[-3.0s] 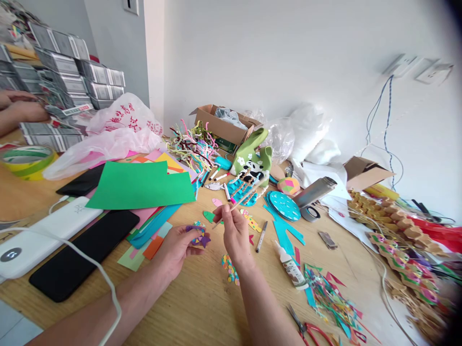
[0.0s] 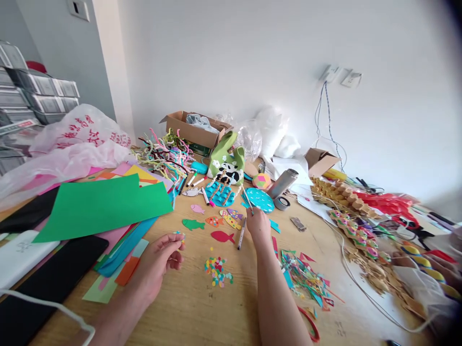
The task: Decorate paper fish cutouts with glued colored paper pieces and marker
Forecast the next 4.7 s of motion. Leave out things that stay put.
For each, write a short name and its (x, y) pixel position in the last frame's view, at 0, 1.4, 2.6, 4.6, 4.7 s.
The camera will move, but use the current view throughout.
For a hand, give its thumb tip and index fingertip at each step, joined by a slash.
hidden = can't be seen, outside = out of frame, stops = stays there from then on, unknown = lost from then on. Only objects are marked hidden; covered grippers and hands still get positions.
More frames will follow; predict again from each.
wooden stick: (248, 203) (330, 212) (276, 299) (266, 294) (266, 294)
left hand: (187, 241)/(185, 240) (158, 224)/(160, 225) (181, 236)/(182, 238) unknown
right hand: (249, 211)/(246, 214) (360, 211)/(335, 208) (256, 258)/(250, 249) stops

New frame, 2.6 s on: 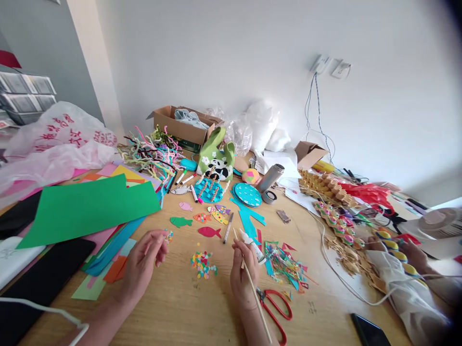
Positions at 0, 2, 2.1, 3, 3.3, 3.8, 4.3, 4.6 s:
wooden stick: (253, 286) (245, 283) (244, 283) (251, 278) (251, 278) (244, 291) (205, 310) (201, 310)
pink paper fish: (186, 206) hidden hidden hidden hidden (173, 291) (174, 281) (174, 281)
right hand: (237, 251)/(233, 244) (240, 249)/(232, 246) (240, 249)/(232, 247) (244, 246)/(235, 250) (243, 247)/(235, 247) (232, 256)/(224, 253) (186, 299)/(179, 291) (185, 297)/(176, 287)

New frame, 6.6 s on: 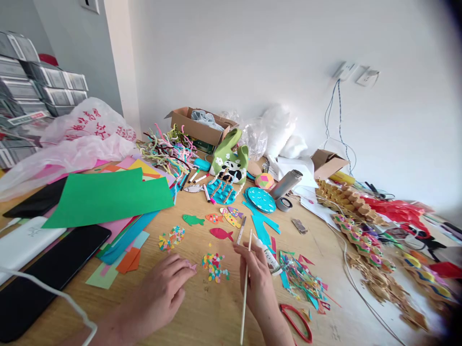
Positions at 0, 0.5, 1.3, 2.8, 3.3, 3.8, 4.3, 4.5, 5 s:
wooden stick: (246, 285) (252, 279) (241, 258) stops
white marker with green label and black end: (194, 176) (194, 176) (194, 176) (197, 176) (194, 258) (191, 265) (220, 259) (232, 258) (232, 262)
left hand: (172, 284)/(201, 274) (174, 272)/(197, 256) (165, 247)/(165, 224) unknown
right hand: (244, 261)/(232, 249) (266, 268)/(245, 250) (264, 265)/(246, 248) (205, 174)/(203, 181) (197, 263)/(198, 274) (202, 266)/(200, 268) (225, 256)/(219, 255) (235, 253)/(231, 255) (227, 256)/(223, 259)

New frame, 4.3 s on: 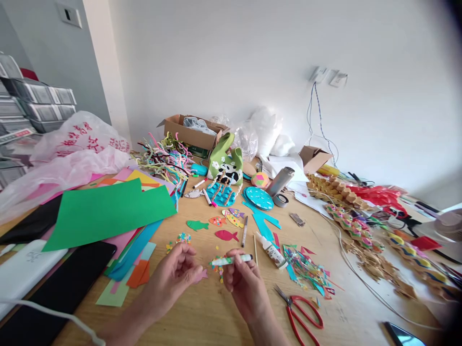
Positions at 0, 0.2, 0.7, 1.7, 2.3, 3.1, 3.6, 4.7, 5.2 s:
white marker with green label and black end: (231, 260) (242, 258) (243, 261) (215, 267) (213, 262) stops
left hand: (202, 264)/(197, 259) (198, 271)/(200, 276) (189, 293)/(193, 288) (186, 303)/(196, 280) (188, 302)/(195, 281) stops
right hand: (237, 256)/(229, 256) (245, 252)/(240, 255) (237, 256)/(233, 260) (209, 266)/(216, 275) stops

